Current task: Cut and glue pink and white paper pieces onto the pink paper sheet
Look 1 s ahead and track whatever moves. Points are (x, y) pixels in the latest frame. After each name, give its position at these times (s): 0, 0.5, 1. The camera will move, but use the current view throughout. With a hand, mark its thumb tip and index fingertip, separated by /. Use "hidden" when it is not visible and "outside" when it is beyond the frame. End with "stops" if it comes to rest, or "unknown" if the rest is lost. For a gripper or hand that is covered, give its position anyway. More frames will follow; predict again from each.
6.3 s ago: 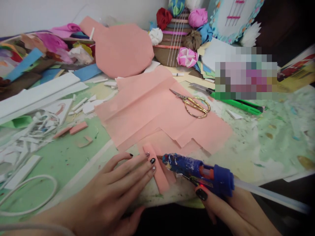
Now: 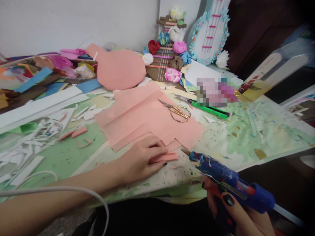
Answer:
blue hot glue gun: (230, 182) (207, 187) (185, 193)
folded pink paper strip: (163, 157) (158, 161) (159, 161)
left hand: (165, 159)/(171, 155) (158, 165)/(167, 150) (156, 167)/(167, 152)

